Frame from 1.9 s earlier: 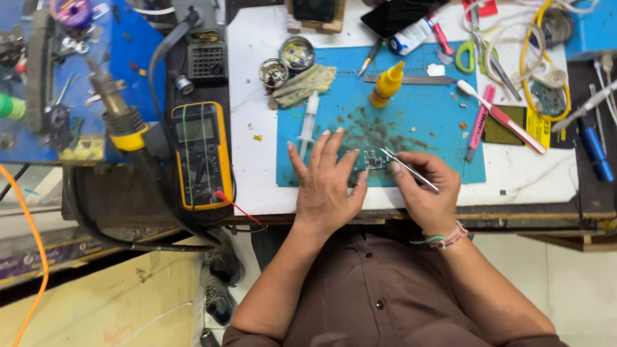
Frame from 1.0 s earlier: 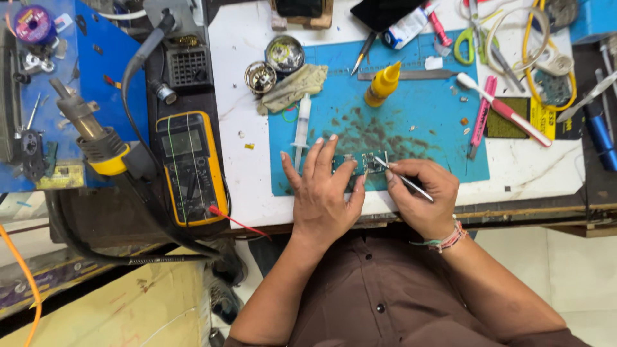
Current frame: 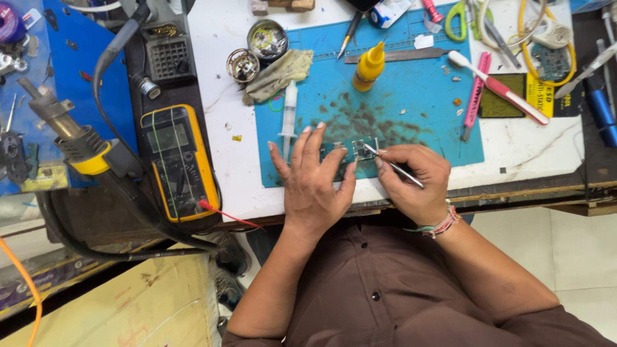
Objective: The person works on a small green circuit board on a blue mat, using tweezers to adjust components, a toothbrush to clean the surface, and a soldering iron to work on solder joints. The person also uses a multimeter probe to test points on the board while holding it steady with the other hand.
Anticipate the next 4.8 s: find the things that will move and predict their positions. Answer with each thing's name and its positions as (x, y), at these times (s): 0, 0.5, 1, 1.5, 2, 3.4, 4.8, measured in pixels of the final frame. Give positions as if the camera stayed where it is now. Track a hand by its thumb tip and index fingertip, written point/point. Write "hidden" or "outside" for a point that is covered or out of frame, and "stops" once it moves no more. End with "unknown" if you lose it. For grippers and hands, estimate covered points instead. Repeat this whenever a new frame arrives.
small green circuit board: (351, 151) (366, 149) (363, 154) (357, 155) (355, 157) (361, 166) (355, 170)
curved metal tweezers: (394, 166) (404, 166) (406, 170) (400, 170) (397, 170) (402, 182) (398, 186)
left hand: (353, 168)/(343, 151) (359, 171)/(350, 154) (363, 170)/(352, 153) (359, 171)/(348, 153) (358, 173)/(348, 157) (360, 183)/(350, 164) (359, 189)/(347, 163)
right hand: (382, 163)/(385, 155) (398, 170)/(399, 159) (392, 165)/(396, 157) (388, 165)/(391, 158) (385, 167)/(390, 159) (387, 175)/(392, 165) (385, 180)/(389, 172)

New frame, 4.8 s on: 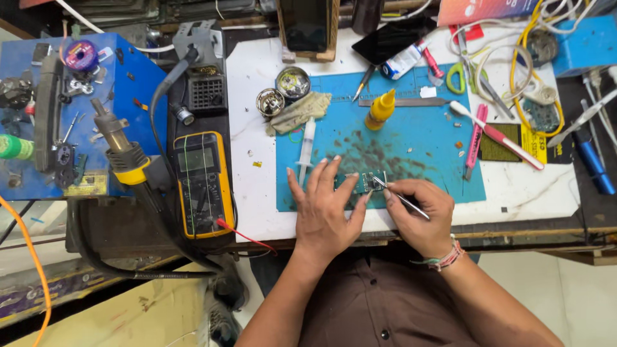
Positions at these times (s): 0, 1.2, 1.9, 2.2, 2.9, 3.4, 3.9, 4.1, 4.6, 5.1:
small green circuit board: (362, 182) (358, 179) (358, 176) (363, 180) (356, 178) (353, 178) (353, 179) (352, 179) (358, 175) (348, 177)
curved metal tweezers: (401, 199) (395, 197) (412, 184) (420, 105) (430, 123) (426, 140) (425, 142) (425, 143) (437, 141) (388, 163)
yellow squeeze bottle: (381, 110) (381, 110) (381, 110) (381, 110) (413, 142) (404, 166) (403, 169) (403, 169) (402, 160) (253, 187)
left hand: (365, 200)/(354, 176) (363, 195)/(353, 174) (359, 192)/(353, 174) (360, 197)/(347, 170) (355, 196)/(347, 177) (354, 195)/(349, 183) (354, 196)/(350, 184) (355, 196)/(349, 185) (363, 198)/(355, 174) (275, 191)/(254, 178)
right hand: (389, 192)/(393, 185) (383, 194)/(384, 185) (398, 185)/(400, 170) (377, 134)/(415, 89) (396, 153)/(413, 127) (419, 180)/(415, 155) (423, 183)/(415, 159) (423, 182)/(416, 159) (405, 182)/(415, 156) (384, 184)/(375, 172)

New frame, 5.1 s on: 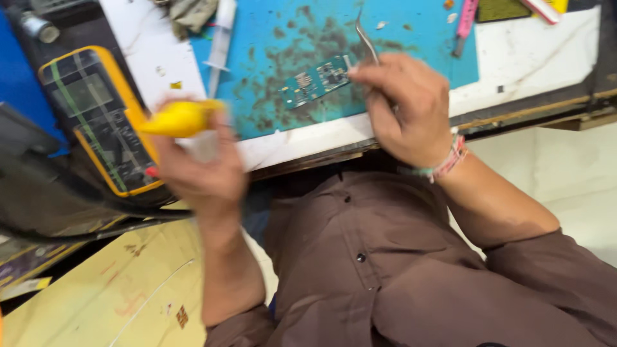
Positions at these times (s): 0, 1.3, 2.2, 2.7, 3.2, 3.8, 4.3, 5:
small green circuit board: (318, 82) (327, 93) (328, 94) (325, 97) (329, 97) (334, 118) (331, 96) (322, 98)
curved metal tweezers: (371, 52) (400, 37) stops
yellow squeeze bottle: (185, 118) (152, 113) stops
red and white toothbrush: (535, 5) (369, 89) (367, 88) (358, 96) (371, 95) (380, 121) (370, 96) (373, 96)
left hand: (223, 116)/(186, 103) (333, 117)/(322, 101) (333, 118)/(323, 102) (334, 117)/(322, 105) (337, 122)/(324, 108) (343, 146)/(328, 127) (335, 124)/(324, 100) (330, 120)/(322, 100)
right hand: (368, 85)/(354, 70) (376, 98)/(370, 89) (376, 101)/(372, 97) (365, 103)/(358, 96) (380, 106)/(371, 95) (390, 129)/(375, 116) (373, 108)/(365, 94) (377, 105)/(374, 100)

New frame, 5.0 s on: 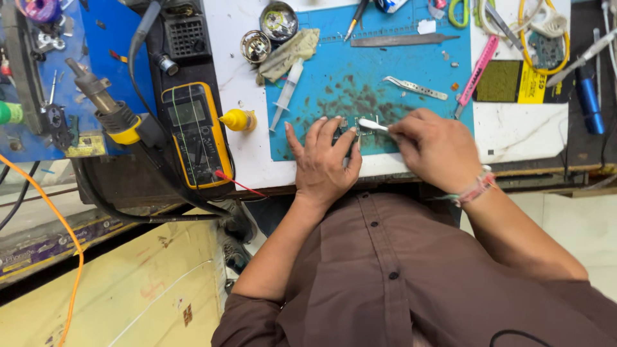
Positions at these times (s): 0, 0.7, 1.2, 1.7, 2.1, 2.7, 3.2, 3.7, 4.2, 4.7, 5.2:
small green circuit board: (354, 128) (354, 128) (353, 126) (354, 126) (353, 123) (355, 135) (353, 133) (354, 121) (353, 119) (360, 115) (361, 114)
curved metal tweezers: (416, 88) (416, 88) (416, 88) (416, 88) (416, 88) (416, 88) (416, 88) (416, 88) (397, 81) (429, 113) (412, 115)
red and white toothbrush: (393, 130) (391, 133) (390, 129) (386, 129) (383, 125) (388, 139) (382, 135) (419, 84) (447, 65) stops
left hand: (358, 146)/(353, 131) (360, 147)/(352, 131) (358, 145)/(352, 129) (359, 145)/(353, 130) (357, 144)/(352, 129) (360, 154)/(355, 139) (359, 151)/(354, 135) (354, 148)/(337, 116) (335, 141)/(326, 94) (380, 135)/(330, 83) (375, 135)/(344, 77)
right hand: (396, 138)/(394, 134) (395, 142)/(394, 138) (390, 136)/(388, 131) (385, 136)/(382, 131) (389, 135)/(383, 130) (390, 147)/(382, 139) (385, 143)/(378, 138) (417, 86)/(414, 83) (406, 89)/(398, 84) (409, 105)/(413, 98) (396, 116)/(400, 101)

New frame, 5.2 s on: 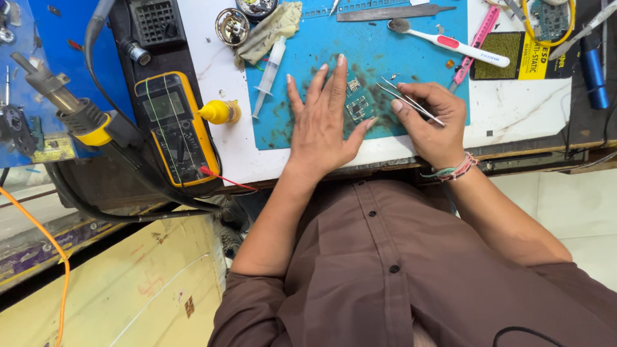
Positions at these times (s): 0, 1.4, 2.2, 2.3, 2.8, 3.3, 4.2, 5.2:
left hand: (371, 122)/(336, 59) (369, 124)/(356, 108) stops
right hand: (394, 101)/(399, 84) (390, 116)/(388, 106) (391, 117)/(389, 106) (392, 117)/(390, 108) (392, 114)/(394, 101) (389, 118)/(390, 108) (383, 122)/(385, 110) (383, 122)/(385, 110)

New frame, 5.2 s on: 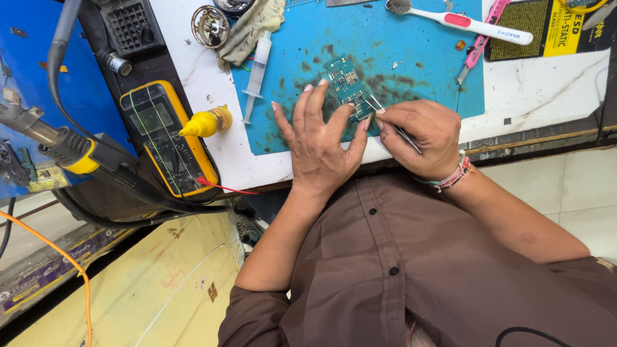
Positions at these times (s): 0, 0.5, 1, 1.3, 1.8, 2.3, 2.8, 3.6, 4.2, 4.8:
small green circuit board: (348, 88) (348, 88) (348, 88) (348, 88) (348, 88) (359, 99) (347, 106) (348, 112) stops
curved metal tweezers: (395, 125) (396, 125) (396, 125) (396, 126) (396, 126) (414, 111) (408, 117) (386, 116) (382, 116) (380, 114)
left hand: (366, 124)/(350, 108) (367, 125)/(350, 109) (367, 125)/(350, 109) (366, 124)/(350, 108) (366, 124)/(350, 108) (343, 127)/(365, 79) (365, 131)/(326, 90) (368, 143)/(335, 98) stops
right hand: (382, 124)/(383, 113) (383, 125)/(384, 113) (382, 125)/(383, 112) (383, 125)/(383, 113) (381, 125)/(382, 113) (402, 105)/(408, 98) (394, 113)/(401, 102) (374, 115)/(375, 106) (369, 118)/(370, 107) (368, 117)/(368, 105)

